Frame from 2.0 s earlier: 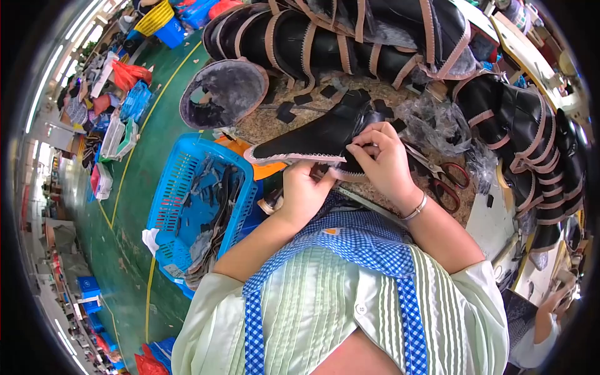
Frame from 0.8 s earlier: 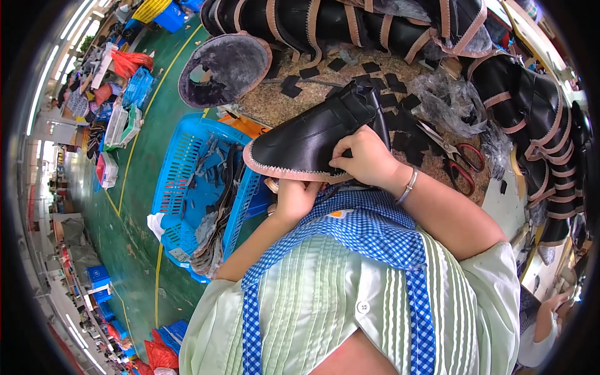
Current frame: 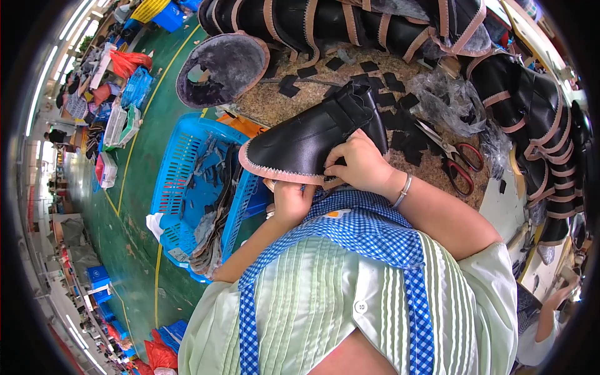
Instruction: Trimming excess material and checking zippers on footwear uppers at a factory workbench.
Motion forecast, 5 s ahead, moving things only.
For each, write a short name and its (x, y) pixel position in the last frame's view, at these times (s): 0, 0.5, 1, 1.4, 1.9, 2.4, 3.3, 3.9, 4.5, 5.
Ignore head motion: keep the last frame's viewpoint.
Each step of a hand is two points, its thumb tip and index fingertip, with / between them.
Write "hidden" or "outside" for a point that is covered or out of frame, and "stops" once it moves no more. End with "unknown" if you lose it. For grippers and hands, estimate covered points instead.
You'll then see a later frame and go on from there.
black boot upper with tan trim: (309, 139) (329, 144) (321, 142) (338, 190) (344, 195) (345, 194) (342, 176) (339, 181) (337, 189) (344, 194)
red-handled scissors: (450, 153) (450, 153) hidden hidden hidden hidden hidden (458, 158) (422, 172) (422, 175)
left hand: (315, 181)/(317, 175) (344, 189)/(356, 178) (280, 258)/(301, 238) (358, 173)/(361, 136) (364, 160)/(359, 149) (359, 162)/(357, 149) (353, 133)/(362, 101) (334, 132)/(326, 140) (335, 170)/(351, 139) (356, 184)/(372, 92)
right hand: (332, 174)/(332, 169) (383, 88)/(387, 85) (387, 122)/(390, 109) (400, 145)/(393, 123) (405, 150)/(400, 133) (408, 153)/(395, 114) (387, 164)/(389, 150) (467, 173)/(474, 155) (428, 199)/(446, 162) (418, 206)/(436, 180)

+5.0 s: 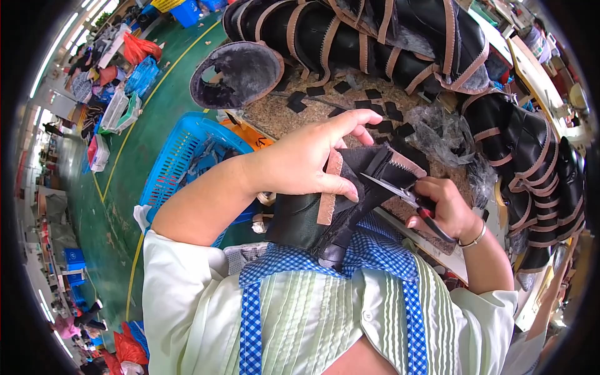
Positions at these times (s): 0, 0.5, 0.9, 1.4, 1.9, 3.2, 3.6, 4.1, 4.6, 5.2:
black boot upper with tan trim: (337, 208) (336, 207) (420, 123) (498, 45) (476, 71) (490, 77) stops
red-handled scissors: (411, 198) (438, 188) (442, 188) (448, 189) stops
left hand: (352, 198)/(377, 119) (379, 203)/(382, 156) (305, 88)/(303, 73) (220, 161)/(220, 161) (214, 188)/(214, 188) (364, 196)/(366, 157) (356, 192)/(365, 156) (365, 190)/(373, 157) (303, 145)/(292, 127) (345, 186)/(354, 168)
right hand: (405, 225)/(423, 204) (450, 188)/(457, 166) (449, 162)/(455, 167) (503, 69)/(507, 72) (502, 74)/(501, 70) (457, 161)/(461, 152) (479, 155)/(484, 147) (434, 152)/(448, 132) (367, 164)/(365, 156) (380, 148)/(379, 144)

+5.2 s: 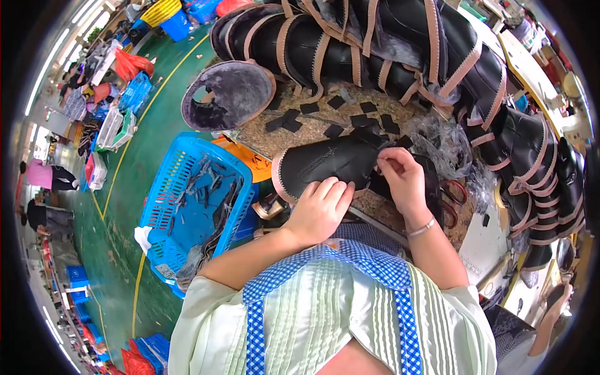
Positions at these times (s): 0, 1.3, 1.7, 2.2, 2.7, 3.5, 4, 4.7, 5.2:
black boot upper with tan trim: (349, 167) (354, 169) (358, 155) (358, 155) (359, 155) (353, 158) (361, 162) (375, 169) (342, 165)
left hand: (344, 207)/(353, 188) (342, 199)/(353, 185) (343, 213)/(352, 202) (350, 169)/(350, 164) (355, 172)/(356, 169) (358, 182)/(359, 174) (363, 193)/(369, 185) (340, 148)/(335, 132) (347, 175)/(347, 162)
right hand: (377, 165)/(376, 161) (366, 195)/(360, 192) (365, 177)/(368, 170) (367, 182)/(368, 173) (365, 184)/(371, 170) (368, 182)/(370, 169) (370, 185)/(366, 180) (441, 196)/(446, 184) (368, 206)/(378, 177)

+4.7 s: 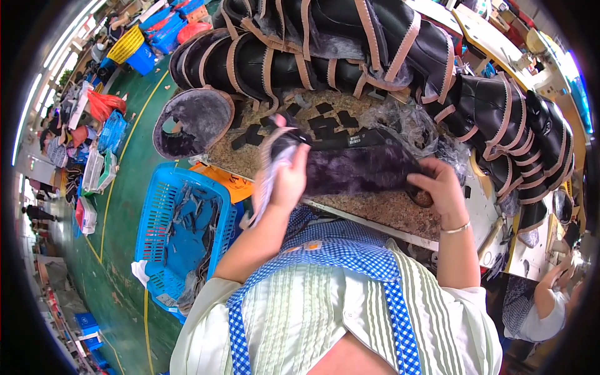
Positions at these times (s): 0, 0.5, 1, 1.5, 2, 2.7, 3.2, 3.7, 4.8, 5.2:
black boot upper with tan trim: (337, 164) (303, 167) (304, 171) (302, 169) (303, 172) (311, 162) (313, 159) (311, 160) (320, 191) (322, 195)
left hand: (300, 152)/(293, 137) (310, 175)/(309, 163) (312, 191)/(311, 177) (317, 193)/(320, 179) (323, 187)/(322, 175) (323, 186)/(323, 178) (328, 189)/(329, 188) (327, 189)/(327, 181) (336, 230)/(356, 202) (314, 219)/(335, 161)
right hand: (410, 176)/(413, 164) (337, 201)/(339, 171) (346, 188)/(342, 175) (347, 177)/(344, 166) (355, 176)/(372, 172) (344, 173)/(340, 172) (338, 180)/(336, 174) (342, 188)/(339, 180) (376, 147)/(378, 140) (364, 173)/(363, 164)

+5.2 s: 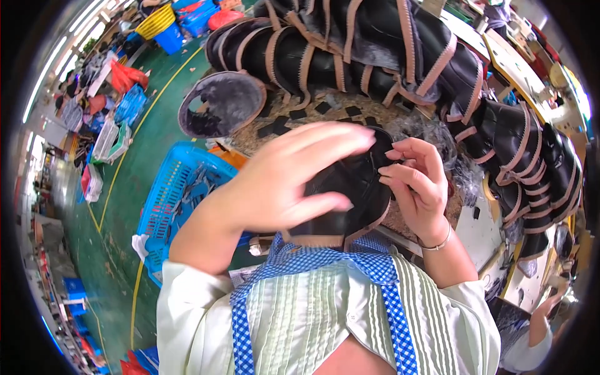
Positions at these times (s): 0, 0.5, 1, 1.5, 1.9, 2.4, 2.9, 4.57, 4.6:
black boot upper with tan trim: (345, 192) (346, 213) (348, 207) (354, 206) (358, 212) (355, 208) (359, 145) (314, 216) (314, 216)
red-handled scissors: (428, 184) (428, 184) (428, 184) hidden hidden hidden hidden (410, 194) (410, 193)
left hand: (338, 213)/(368, 160) (370, 206)/(371, 183) (356, 182)/(341, 159) (361, 185)/(361, 168) (360, 193)/(354, 183) (356, 182)/(360, 174) (344, 140)/(336, 136) (324, 194)/(345, 168) (324, 194)/(345, 169)
right hand: (387, 177)/(389, 168) (396, 187)/(399, 172) (395, 177)/(398, 165) (394, 174)/(397, 165) (394, 178)/(388, 168) (393, 174)/(392, 135) (384, 166)/(379, 156) (419, 214)/(435, 188) (416, 215)/(435, 188)

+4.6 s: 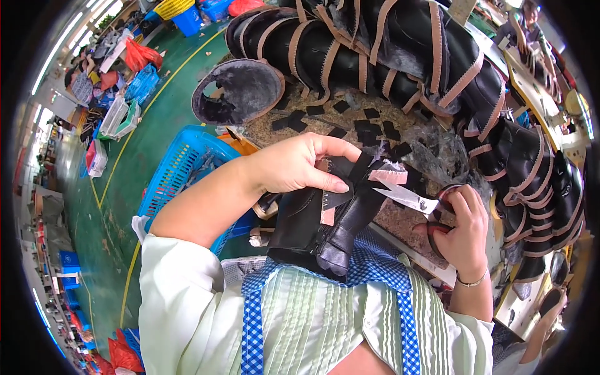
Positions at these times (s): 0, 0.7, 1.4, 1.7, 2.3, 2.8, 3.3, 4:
black boot upper with tan trim: (328, 217) (335, 224) (334, 220) (329, 214) (331, 221) (332, 216) (333, 218) (343, 204)
red-handled scissors: (425, 205) (417, 208) (425, 213) (440, 213) (461, 218) (461, 218) hidden hidden
left hand: (342, 196)/(365, 173) (358, 205)/(386, 161) (354, 202)/(375, 145) (352, 178)/(369, 158) (355, 186)/(363, 169) (355, 190)/(361, 158) (360, 196)/(367, 172) (346, 176)/(345, 141)
right hand: (428, 228)/(450, 204) (412, 238)/(422, 205) (413, 236)/(436, 226) (446, 226)/(454, 216) (387, 199)/(408, 167) (398, 184)/(401, 175) (392, 181)/(400, 172) (399, 184)/(400, 177)

